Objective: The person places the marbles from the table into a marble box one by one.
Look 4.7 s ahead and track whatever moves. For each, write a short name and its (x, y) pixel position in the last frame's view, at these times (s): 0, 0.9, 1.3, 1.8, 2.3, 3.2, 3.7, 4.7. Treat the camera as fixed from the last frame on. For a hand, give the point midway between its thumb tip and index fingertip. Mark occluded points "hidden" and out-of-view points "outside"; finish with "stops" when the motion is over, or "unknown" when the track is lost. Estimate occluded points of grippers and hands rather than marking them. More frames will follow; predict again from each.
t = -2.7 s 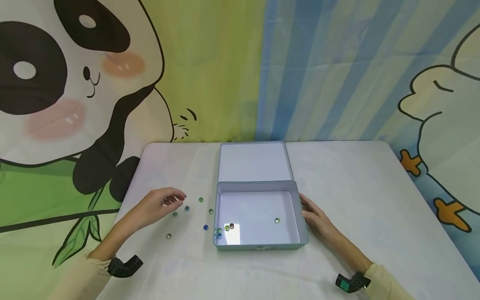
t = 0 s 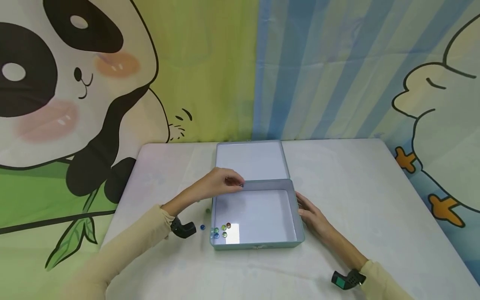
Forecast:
light blue glass marble: (242, 185) (276, 199) (276, 204) (276, 205) (228, 237) stops
pale amber glass marble: hidden hidden hidden hidden hidden hidden (163, 237) (183, 233)
left hand: (239, 188) (277, 204) (278, 209) (277, 209) (270, 197) (170, 236) (163, 239) (182, 235)

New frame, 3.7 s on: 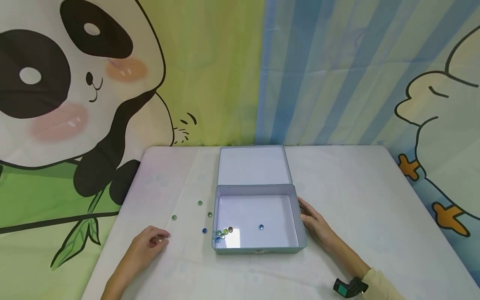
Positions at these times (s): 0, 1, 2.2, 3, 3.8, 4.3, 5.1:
pale amber glass marble: (165, 239) (186, 234) (239, 201) (276, 197) (285, 205) stops
left hand: (165, 241) (184, 238) (237, 208) (276, 203) (285, 210) stops

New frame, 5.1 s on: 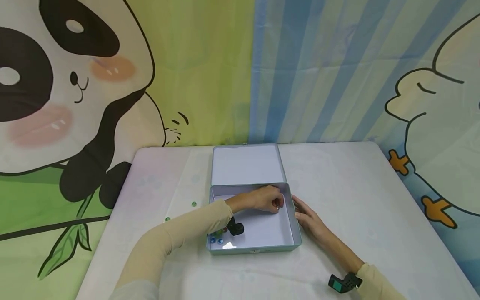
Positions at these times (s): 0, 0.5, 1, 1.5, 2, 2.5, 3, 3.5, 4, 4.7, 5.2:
pale amber glass marble: (278, 208) (226, 235) stops
gray-green glass marble: hidden hidden (204, 216) (205, 215) (205, 215) (205, 212) (207, 205) (213, 199) (249, 190) (279, 207) (277, 207)
left hand: (278, 210) (261, 207) (203, 206) (205, 215) (205, 217) (202, 214) (204, 208) (211, 202) (247, 194) (278, 209) (276, 210)

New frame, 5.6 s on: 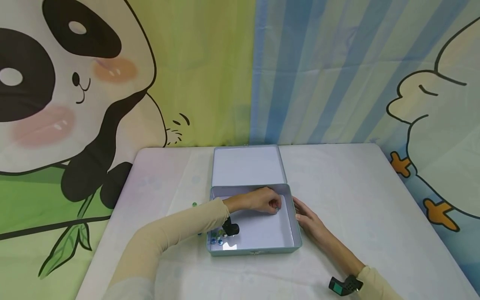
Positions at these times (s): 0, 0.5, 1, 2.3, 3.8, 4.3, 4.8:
gray-green glass marble: (277, 208) (226, 225) stops
dark blue glass marble: (199, 234) (199, 234) (199, 234) (201, 243) (213, 213) (241, 208) (268, 210)
left hand: (276, 211) (260, 203) (195, 207) (200, 247) (211, 216) (238, 212) (267, 213)

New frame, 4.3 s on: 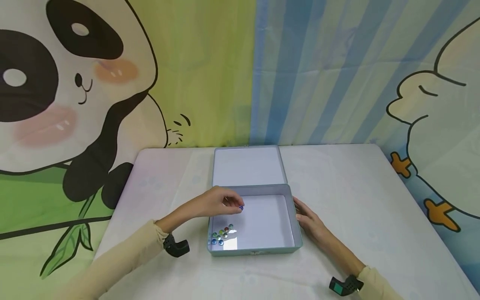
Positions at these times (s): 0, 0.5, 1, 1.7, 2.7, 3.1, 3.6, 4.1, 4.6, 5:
dark blue glass marble: (241, 208) (268, 209) (281, 212) (278, 214) (222, 240) stops
green glass marble: (168, 220) (168, 220) (168, 220) (168, 220) (168, 220) (168, 220) (168, 220) (170, 219) (172, 218) (178, 216)
left hand: (239, 212) (267, 213) (281, 215) (276, 216) (262, 214) (223, 214) (177, 209) (171, 220) (171, 221) (177, 218)

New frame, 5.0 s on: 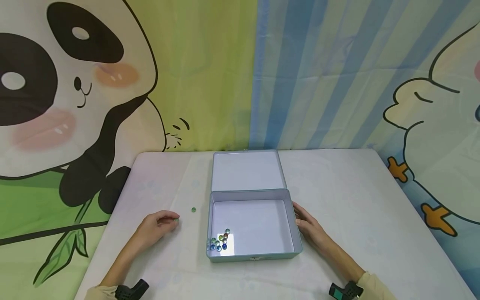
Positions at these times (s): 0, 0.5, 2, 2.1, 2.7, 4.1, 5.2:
green glass marble: (176, 221) (190, 219) (250, 205) (258, 206) (277, 213) (278, 220) (270, 227)
left hand: (175, 222) (189, 221) (250, 209) (257, 209) (276, 215) (276, 223) (188, 212)

